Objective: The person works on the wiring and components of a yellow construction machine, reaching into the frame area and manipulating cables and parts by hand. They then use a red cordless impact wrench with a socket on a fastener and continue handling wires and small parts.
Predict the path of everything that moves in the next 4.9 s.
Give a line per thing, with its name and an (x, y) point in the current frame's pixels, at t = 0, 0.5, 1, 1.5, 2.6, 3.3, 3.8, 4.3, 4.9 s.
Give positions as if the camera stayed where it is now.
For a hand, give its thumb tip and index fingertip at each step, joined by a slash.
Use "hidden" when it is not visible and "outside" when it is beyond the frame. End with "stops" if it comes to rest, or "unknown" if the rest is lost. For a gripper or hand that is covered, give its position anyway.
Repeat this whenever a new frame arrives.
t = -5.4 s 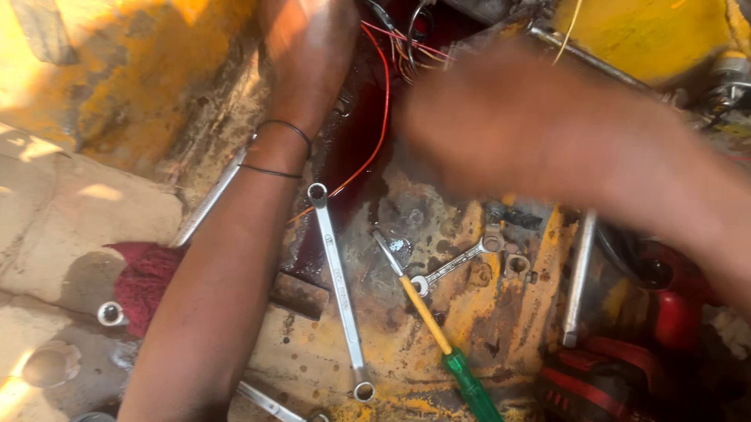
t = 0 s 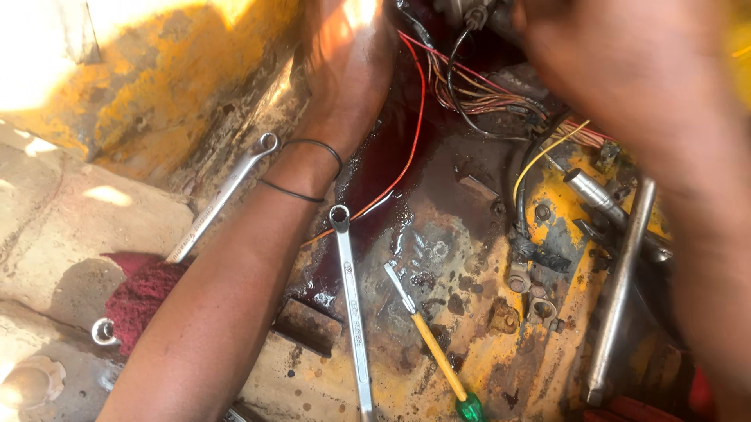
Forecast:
small open-ended wrench: hidden (459, 301) (478, 295) stops
left hand: (381, 19)/(375, 4) (380, 8)/outside (390, 17)/outside (390, 9)/outside (387, 16)/outside (383, 20)/outside (384, 8)/(381, 4) (388, 0)/(377, 10) (386, 13)/(376, 13)
right hand: (533, 6)/(525, 33) (455, 275)/(452, 270) (453, 35)/(450, 31) outside outside outside outside outside/(396, 21) outside

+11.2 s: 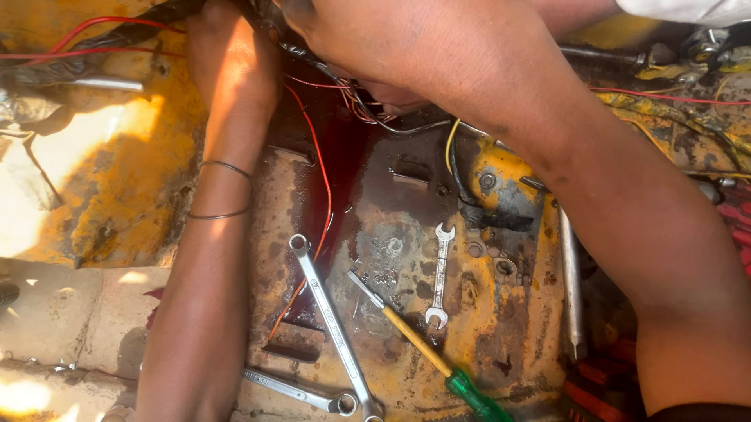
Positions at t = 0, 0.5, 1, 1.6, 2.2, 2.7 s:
left hand: (269, 27)/(247, 27) (255, 31)/(248, 33) (279, 29)/(278, 35) (274, 20)/(281, 30) (268, 25)/(269, 47) (269, 28)/(258, 35)

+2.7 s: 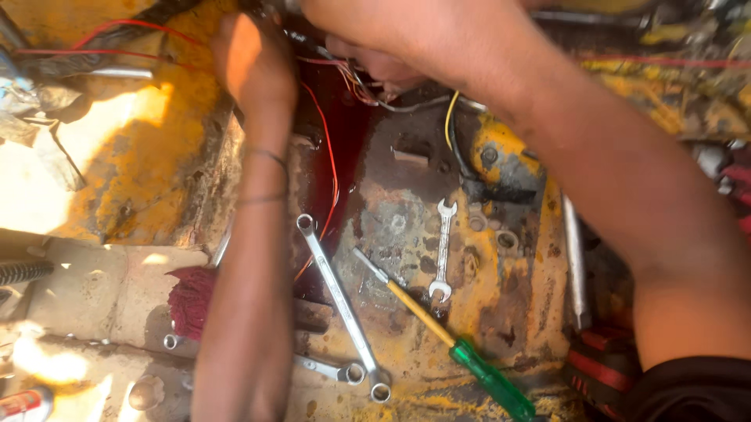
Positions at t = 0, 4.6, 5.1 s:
right hand: (326, 41)/(342, 37) (426, 20)/outside (423, 35)/outside

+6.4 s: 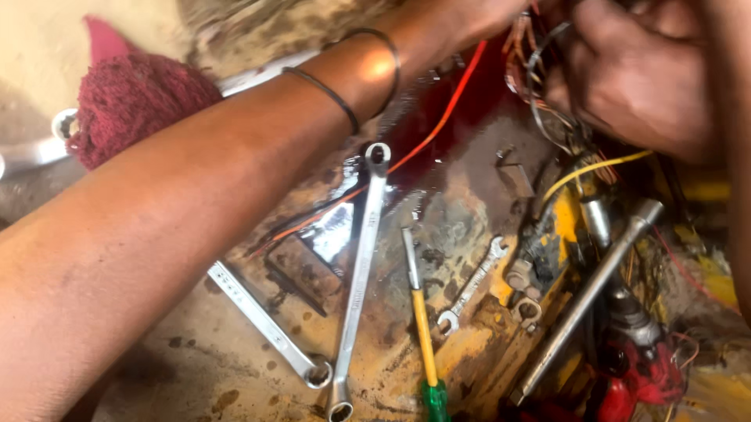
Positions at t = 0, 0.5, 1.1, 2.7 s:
right hand: (623, 41)/(635, 37) (631, 27)/(571, 29) (636, 5)/outside (561, 62)/(565, 45)

